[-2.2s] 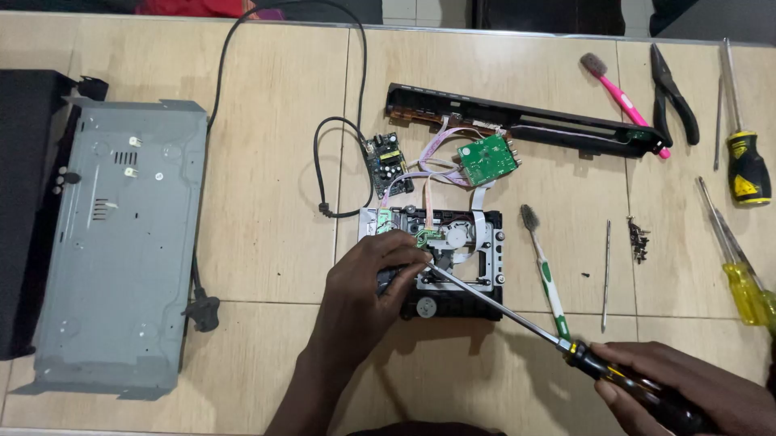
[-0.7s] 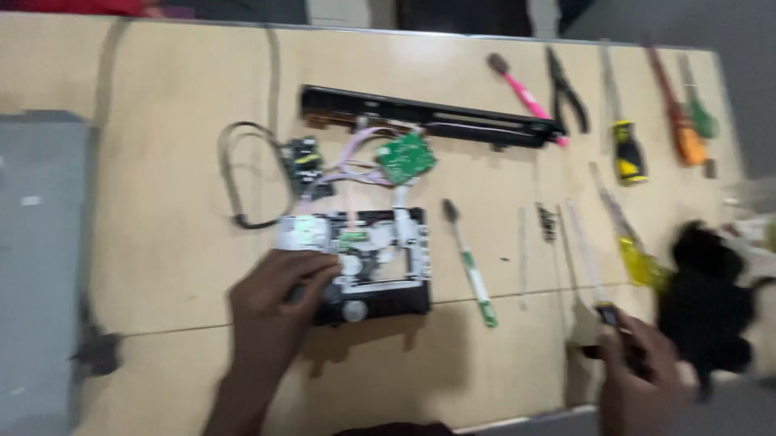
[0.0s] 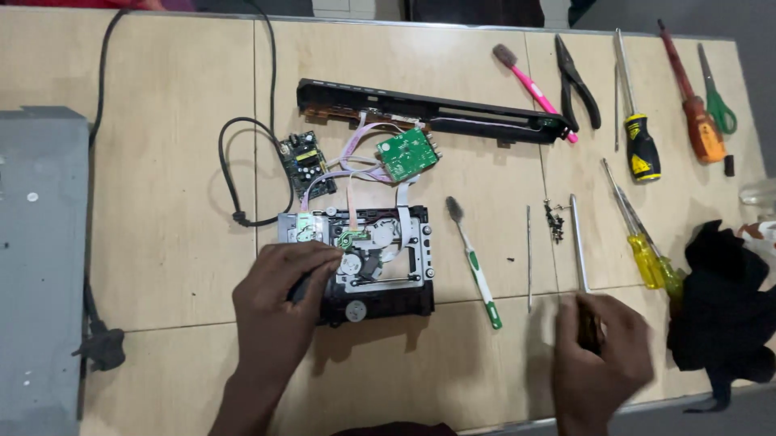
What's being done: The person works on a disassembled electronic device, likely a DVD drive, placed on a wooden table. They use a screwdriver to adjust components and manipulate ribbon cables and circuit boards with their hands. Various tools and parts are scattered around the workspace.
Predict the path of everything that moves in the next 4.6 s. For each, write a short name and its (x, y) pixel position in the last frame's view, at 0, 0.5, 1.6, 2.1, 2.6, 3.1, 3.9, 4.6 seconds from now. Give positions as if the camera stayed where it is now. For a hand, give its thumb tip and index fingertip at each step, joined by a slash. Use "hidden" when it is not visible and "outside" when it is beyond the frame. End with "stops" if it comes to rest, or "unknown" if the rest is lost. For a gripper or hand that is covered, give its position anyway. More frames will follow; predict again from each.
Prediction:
large screwdriver with dark brown and yellow handle: (586, 298) (507, 309) stops
left hand: (333, 261)/(339, 253) (346, 291)/(335, 282) (320, 263)/(328, 238) (325, 256)/(328, 240) (324, 247)/(323, 240) (324, 252)/(321, 242) (327, 250)/(320, 243) (337, 247)/(327, 241)
right hand: (573, 295)/(579, 295) (354, 288)/(354, 289) (363, 251)/(360, 251) (353, 251)/(347, 248) (348, 242)/(342, 237) (353, 244)/(346, 239) stops

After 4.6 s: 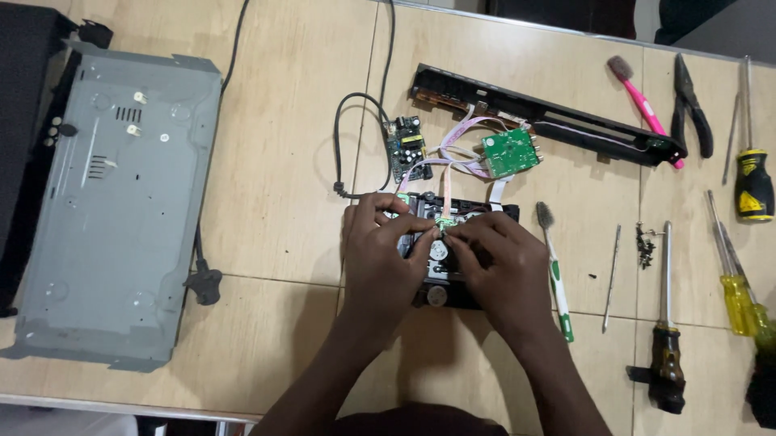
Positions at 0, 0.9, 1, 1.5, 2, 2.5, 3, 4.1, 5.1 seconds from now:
thin metal rod tool: (612, 279) (608, 272) (614, 272) (610, 225) (520, 228) (510, 230) (476, 252) (515, 233) (477, 244)
right hand: (450, 233)/(450, 229) (610, 315)/(608, 324) (612, 312)/(605, 322) (538, 267)/(542, 249) (461, 232)/(463, 228) (458, 230)/(455, 229) (448, 237)/(452, 239) (460, 231)/(456, 230) (450, 237)/(453, 240)

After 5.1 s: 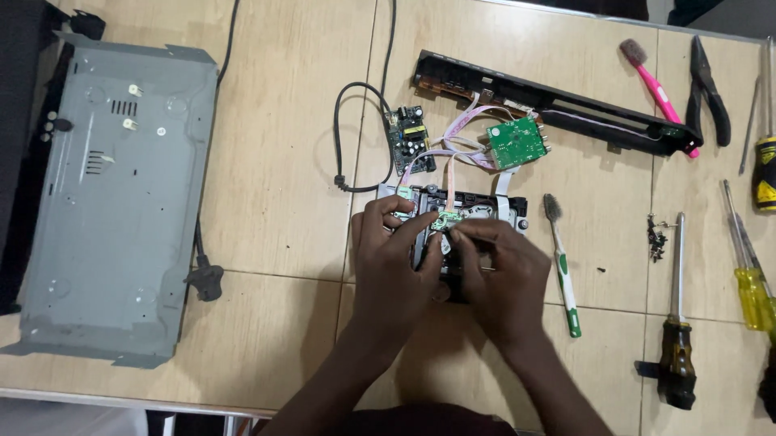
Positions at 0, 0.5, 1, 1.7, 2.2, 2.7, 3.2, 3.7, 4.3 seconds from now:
thin metal rod tool: (483, 242) (557, 255) (622, 266) (589, 254) stops
DVD drive mechanism: (449, 246) (449, 246) (449, 246) (449, 246) (448, 246) (448, 244) (465, 223) (471, 192) (467, 198)
left hand: (434, 235)/(434, 217) (445, 230)/(438, 215) (445, 236)/(446, 222) (363, 320)/(348, 298) (454, 238)/(381, 185) (450, 216)/(384, 174) (480, 198)/(382, 155) (468, 181)/(392, 144) (470, 189)/(405, 156)
right hand: (454, 232)/(457, 235) (512, 271)/(511, 271) (618, 319)/(619, 308) (566, 305)/(568, 294) (525, 284)/(535, 249) (538, 287)/(540, 251) (588, 263)/(575, 234) (632, 214)/(596, 202) (511, 263)/(523, 246)

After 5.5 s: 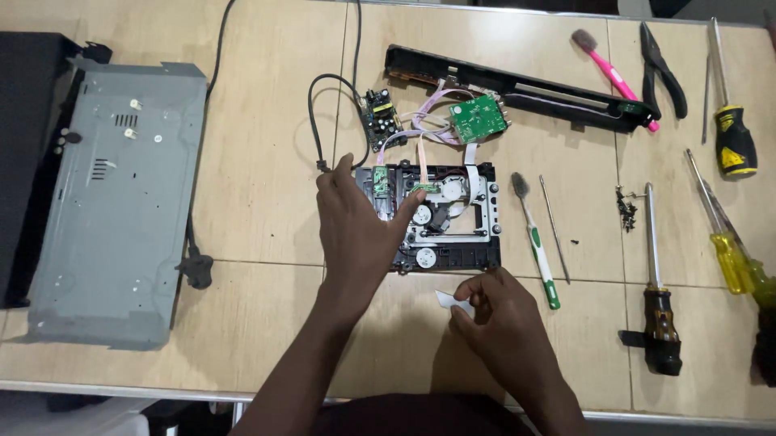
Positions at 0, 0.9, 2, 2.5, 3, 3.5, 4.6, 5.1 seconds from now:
small metal blade: (452, 302) (450, 307) (437, 189) hidden hidden hidden hidden hidden
left hand: (419, 193)/(348, 158) (412, 190)/(354, 152) (414, 201)/(414, 189) (415, 201)/(415, 186) (418, 202)/(411, 195) (414, 219)/(420, 202) (414, 212)/(419, 199) (416, 211)/(422, 194)
right hand: (456, 310)/(460, 303) (450, 316)/(459, 312) (450, 182)/(445, 179) (439, 180)/(430, 183) (433, 182)/(429, 185) (442, 195)/(421, 186) (451, 192)/(444, 156) (446, 192)/(437, 182)

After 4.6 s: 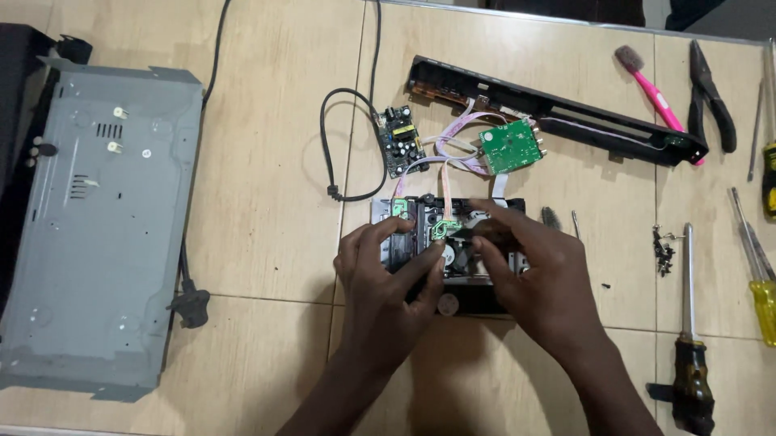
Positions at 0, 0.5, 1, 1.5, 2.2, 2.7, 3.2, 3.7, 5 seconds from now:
right hand: (478, 242)/(472, 203) (471, 239)/(462, 229) (464, 236)/(459, 228) (455, 241)/(449, 239) (471, 239)/(454, 225) (458, 231)/(449, 229) (470, 252)/(444, 238) (461, 249)/(450, 245) (468, 231)/(445, 234)

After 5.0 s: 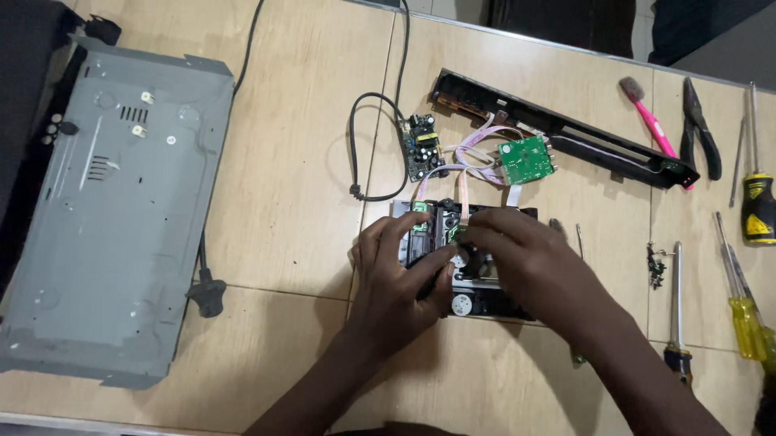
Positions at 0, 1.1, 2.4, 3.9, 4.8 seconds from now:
right hand: (489, 237)/(466, 238) (496, 234)/(469, 237) (481, 250)/(469, 245) (477, 251)/(472, 248) (492, 231)/(467, 236)

